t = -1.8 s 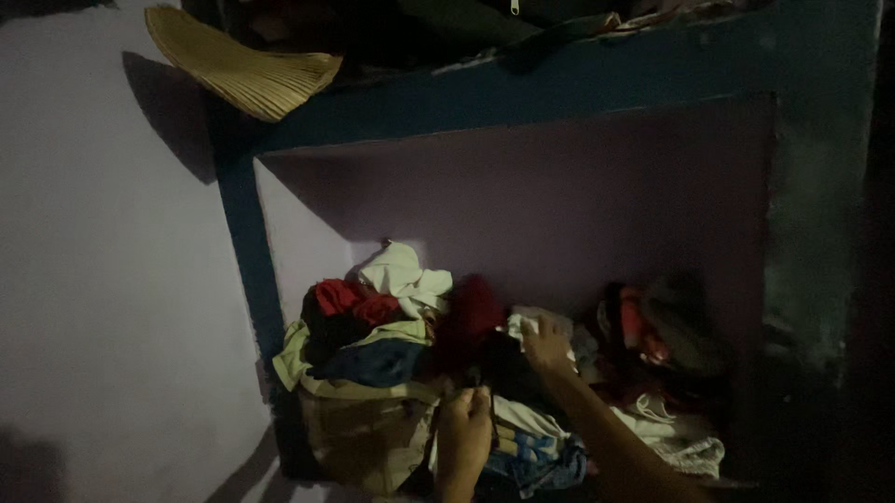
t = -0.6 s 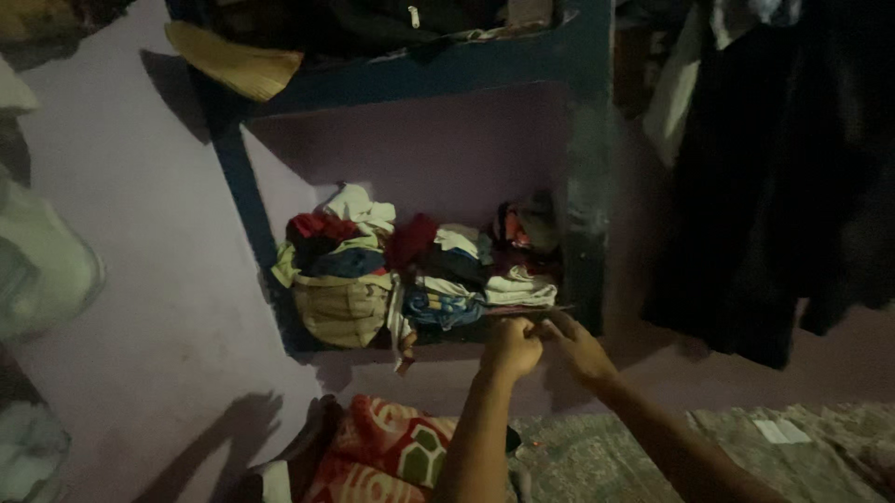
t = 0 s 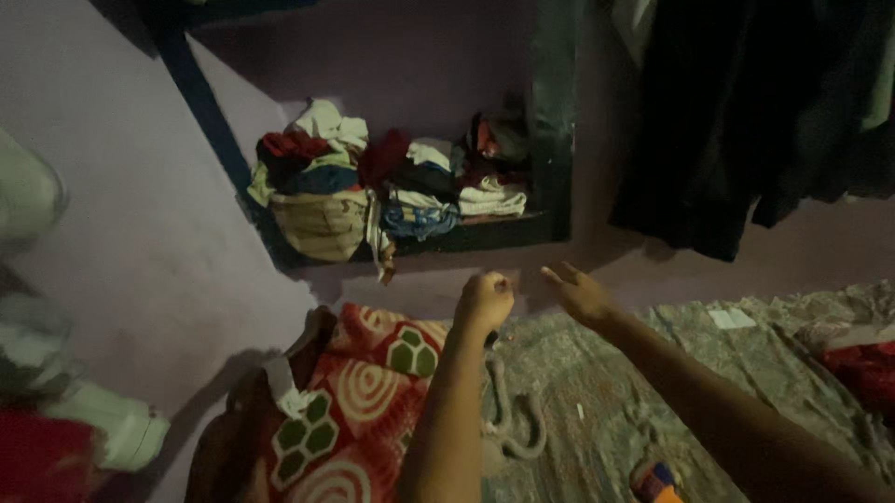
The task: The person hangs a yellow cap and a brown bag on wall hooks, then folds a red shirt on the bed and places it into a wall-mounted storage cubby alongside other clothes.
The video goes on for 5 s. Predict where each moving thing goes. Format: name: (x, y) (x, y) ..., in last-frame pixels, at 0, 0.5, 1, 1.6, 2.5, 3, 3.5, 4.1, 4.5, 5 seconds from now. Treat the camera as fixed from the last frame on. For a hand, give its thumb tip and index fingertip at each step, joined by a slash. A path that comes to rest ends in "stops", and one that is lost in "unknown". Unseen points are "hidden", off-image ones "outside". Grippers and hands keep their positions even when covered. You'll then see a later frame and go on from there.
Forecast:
white cloth: (288, 390) (288, 390) (288, 390) (288, 390) (260, 365) (395, 360) (438, 388) (564, 420) (578, 409) (577, 417)
left hand: (510, 283)/(505, 280) (499, 331)/(497, 331) (457, 391)/(452, 390) (370, 412)/(373, 412) (291, 371)/(277, 372) (387, 341)/(384, 357) (448, 333)/(453, 348) (554, 370)/(539, 350) (563, 353)/(558, 363) (577, 399)/(570, 337)
right hand: (543, 270)/(555, 261) (547, 330)/(552, 324) (503, 396)/(507, 398) (401, 427)/(400, 432) (359, 417)/(373, 405) (382, 381)/(410, 345) (462, 386)/(473, 378) (594, 378)/(591, 383) (635, 401)/(622, 385) (604, 397)/(603, 377)

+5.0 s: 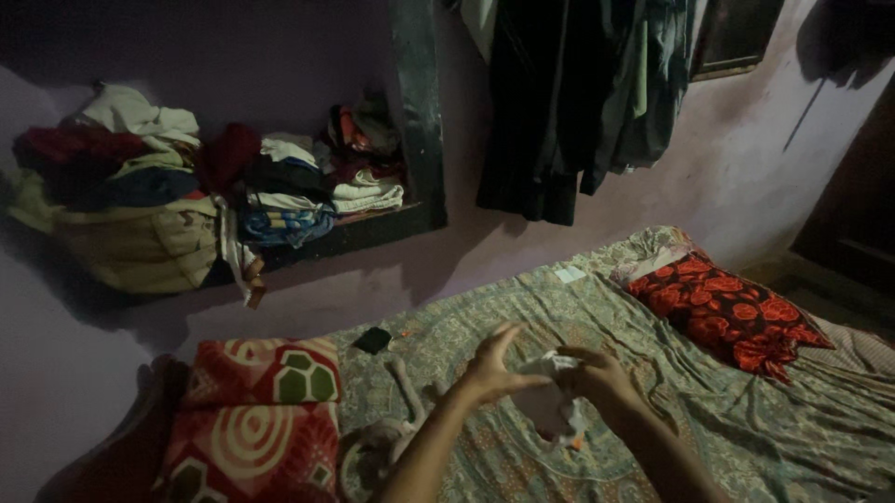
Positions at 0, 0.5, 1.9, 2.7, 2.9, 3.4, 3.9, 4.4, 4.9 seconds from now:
white cloth: (548, 397) (551, 390) (544, 423) (549, 406) (555, 398) (556, 384) (555, 387) (546, 360) (547, 353)
left hand: (542, 380)/(519, 322) (503, 346)/(500, 327) (492, 353)/(495, 349) (521, 341)/(532, 331) (524, 351)/(530, 342) (532, 350)/(526, 326) (547, 380)/(531, 379) (501, 340)/(499, 346) (498, 365)/(491, 359)
right hand: (565, 371)/(555, 353) (567, 346)/(557, 340) (552, 375)/(538, 377) (566, 354)/(555, 343) (565, 342)/(559, 339) (570, 329)/(566, 313) (587, 299)/(585, 283) (601, 302)/(594, 296) (625, 296)/(621, 288)

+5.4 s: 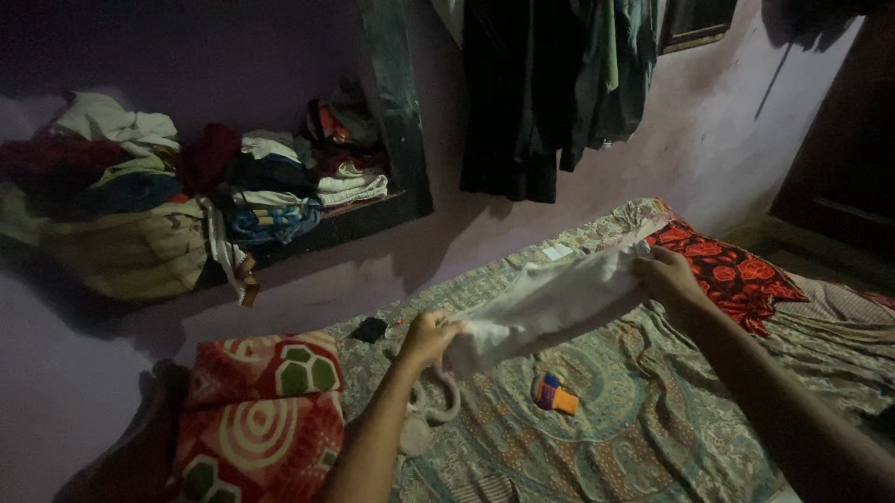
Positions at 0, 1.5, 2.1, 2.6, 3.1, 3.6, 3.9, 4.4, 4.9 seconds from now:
white cloth: (545, 305) (522, 342) (450, 262) (409, 206) (404, 196) (400, 198) (366, 170) (351, 101) (338, 71)
left hand: (463, 325)/(452, 325) (497, 300)/(491, 320) (436, 240)/(422, 261) (385, 209)/(386, 218) (380, 185)/(378, 190) (367, 170)/(369, 182) (337, 143)/(341, 165) (320, 153)/(325, 177) (345, 124)/(353, 141)
right hand: (634, 261)/(627, 258) (518, 314)/(521, 306) (461, 243)/(465, 226) (421, 190)/(429, 177) (410, 175)/(412, 165) (400, 188)/(405, 181) (370, 133)/(376, 140) (362, 117)/(366, 127) (375, 149)/(371, 148)

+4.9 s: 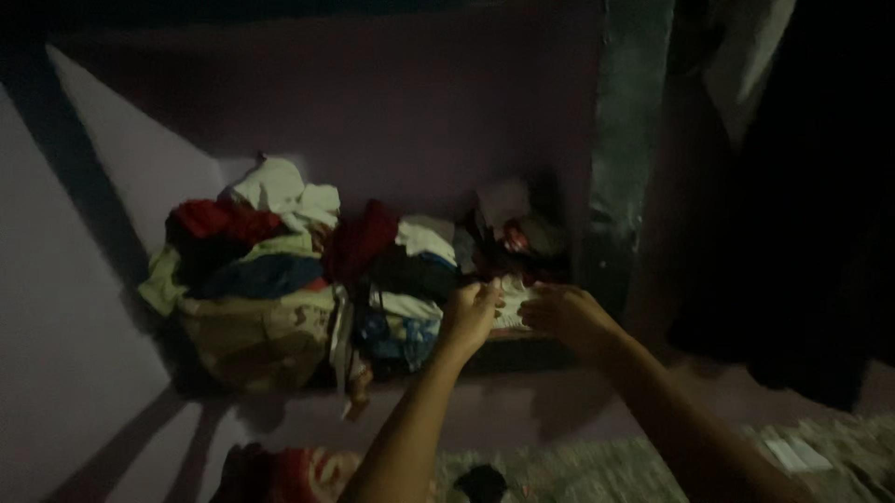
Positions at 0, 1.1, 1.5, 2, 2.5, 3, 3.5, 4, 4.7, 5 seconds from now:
left hand: (499, 278)/(502, 297) outside outside outside outside outside outside outside outside outside
right hand: (531, 308)/(522, 300) outside outside outside outside outside outside outside outside outside

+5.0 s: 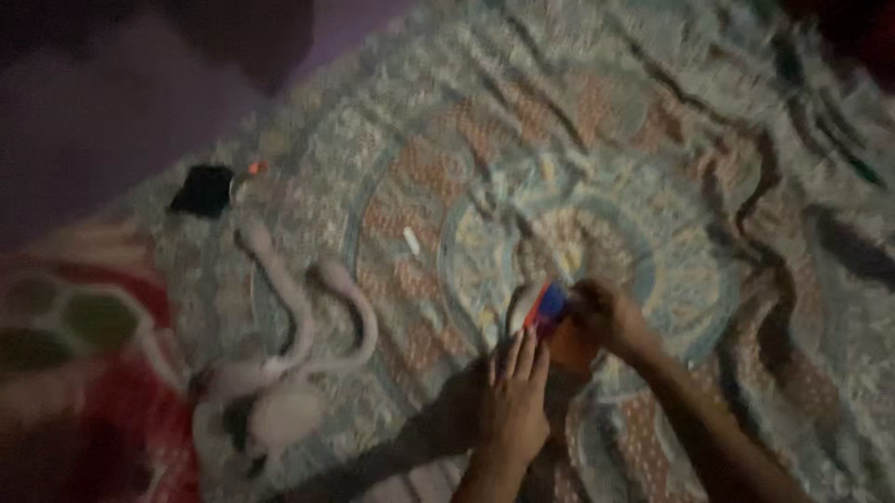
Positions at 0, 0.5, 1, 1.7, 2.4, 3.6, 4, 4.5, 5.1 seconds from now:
orange, blue and purple folded socks: (557, 323) (569, 370) (537, 457) (494, 450) (386, 499) outside outside hidden hidden
left hand: (535, 400)/(543, 346) (489, 375)/(488, 359) (521, 431)/(499, 404) (471, 446)/(442, 400) outside/(333, 418) outside outside outside unknown
right hand: (574, 302)/(577, 294) (602, 346)/(599, 342) (569, 421)/(556, 422) (542, 462)/(529, 443) outside outside/(16, 416) outside unknown

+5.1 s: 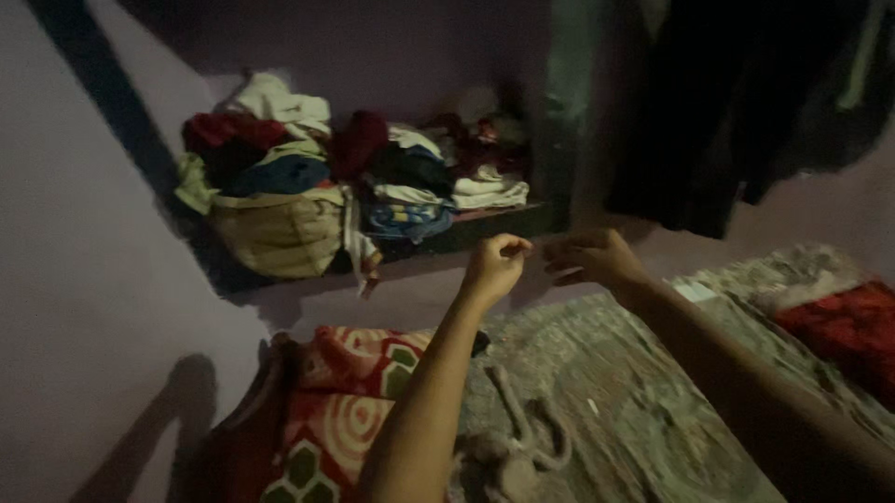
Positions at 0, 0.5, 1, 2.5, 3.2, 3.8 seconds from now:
left hand: (525, 250)/(527, 245) (638, 299)/(635, 291) (842, 366)/(836, 357) outside outside outside
right hand: (558, 246)/(549, 249) (706, 313)/(692, 308) outside outside outside outside

